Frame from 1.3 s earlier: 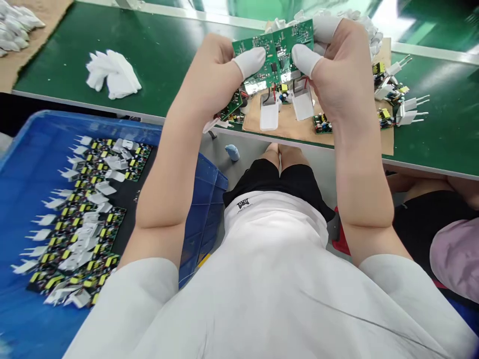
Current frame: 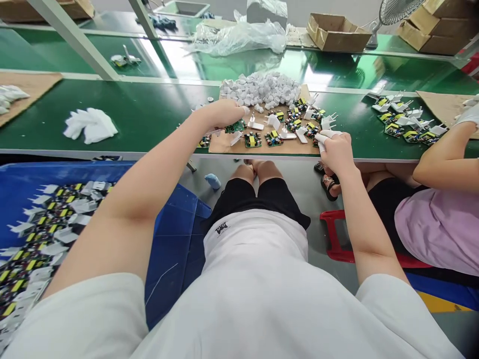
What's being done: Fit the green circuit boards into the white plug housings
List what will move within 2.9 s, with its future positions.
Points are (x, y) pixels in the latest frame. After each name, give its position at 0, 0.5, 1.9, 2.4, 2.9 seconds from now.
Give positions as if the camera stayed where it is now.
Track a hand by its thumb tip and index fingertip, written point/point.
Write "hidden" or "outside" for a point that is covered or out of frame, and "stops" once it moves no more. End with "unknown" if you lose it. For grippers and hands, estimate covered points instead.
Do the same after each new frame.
green circuit board with yellow transformer and white plug: (112, 234) (112, 234) (112, 234) (97, 220) (254, 109)
left hand: (244, 110)/(232, 121) (224, 134)/(224, 130) (70, 218)/(61, 222) (111, 201)/(117, 208) (244, 111)/(249, 115)

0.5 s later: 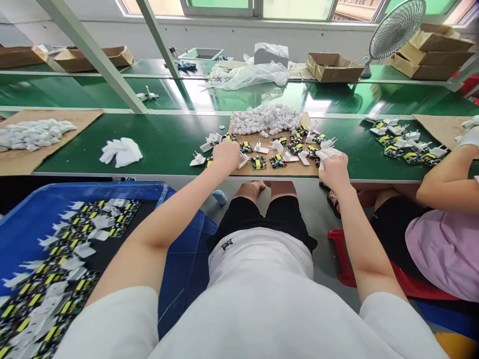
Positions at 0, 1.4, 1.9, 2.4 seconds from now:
green circuit board with yellow transformer and white plug: (124, 250) (124, 250) (115, 236) (260, 137)
left hand: (233, 158)/(233, 154) (93, 235)/(84, 239) (129, 219)/(133, 226) (251, 140)/(255, 142)

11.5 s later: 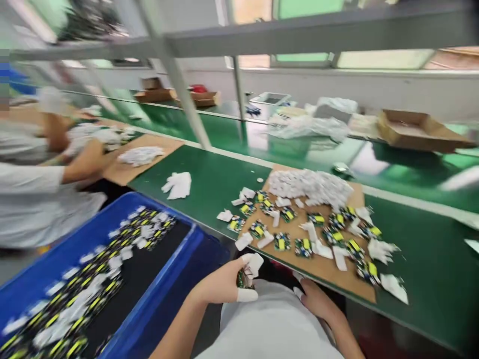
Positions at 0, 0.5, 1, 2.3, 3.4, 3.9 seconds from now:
green circuit board with white plug: (245, 278) (310, 278) (305, 251) (257, 233) (274, 227) (290, 235)
left hand: (254, 300)/(256, 276) (340, 287)/(318, 245) (292, 257)/(300, 243) (253, 238)/(255, 225) (264, 221)/(273, 214) (287, 228)/(295, 222)

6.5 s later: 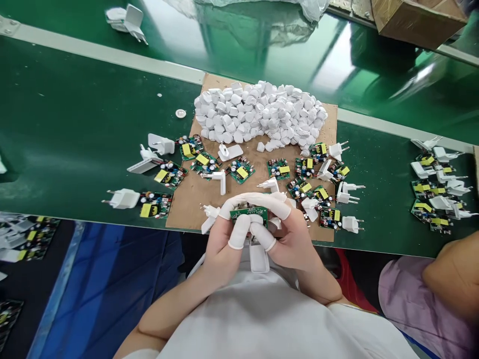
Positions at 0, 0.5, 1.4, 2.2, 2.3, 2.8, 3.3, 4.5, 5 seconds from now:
green circuit board with white plug: (249, 215) (253, 216) (247, 224) (249, 224) (249, 224) (253, 227) stops
white putty pad: (253, 219) (253, 219) (250, 226) (248, 224) (249, 225) (252, 230) (253, 237) (251, 234) (252, 231)
left hand: (252, 211)/(242, 187) (250, 211)/(253, 195) (238, 225)/(253, 200) (252, 227)/(252, 187) (247, 227)/(251, 187) (245, 229)/(260, 196) (246, 231)/(263, 196) (242, 224)/(258, 209) (245, 234)/(260, 202)
right hand: (248, 223)/(239, 200) (247, 213)/(242, 201) (240, 238)/(230, 206) (253, 217)/(241, 198) (255, 215)/(241, 198) (247, 230)/(240, 213) (246, 230)/(245, 223) (252, 230)/(237, 220) (247, 238)/(237, 217)

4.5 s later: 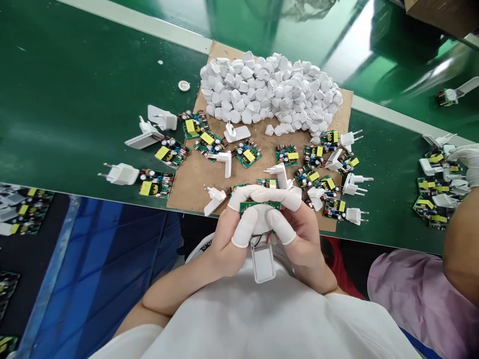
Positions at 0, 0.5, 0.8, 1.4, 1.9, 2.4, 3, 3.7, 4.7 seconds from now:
green circuit board with white plug: (260, 213) (261, 213) (261, 211) (259, 211) (260, 213) (263, 214) (259, 215) (261, 216) (266, 221)
left hand: (252, 207)/(267, 193) (254, 216)/(269, 186) (266, 208)/(275, 181) (262, 217)/(261, 170) (260, 211)/(261, 170) (256, 211)/(273, 189) (254, 201)/(272, 187) (269, 224)/(271, 177) unknown
right hand: (263, 211)/(248, 200) (258, 220)/(246, 199) (264, 225)/(250, 189) (262, 220)/(256, 190) (263, 222)/(250, 192) (261, 216)/(252, 205) (259, 211)/(247, 204) (268, 217)/(250, 194) (259, 218)/(254, 205)

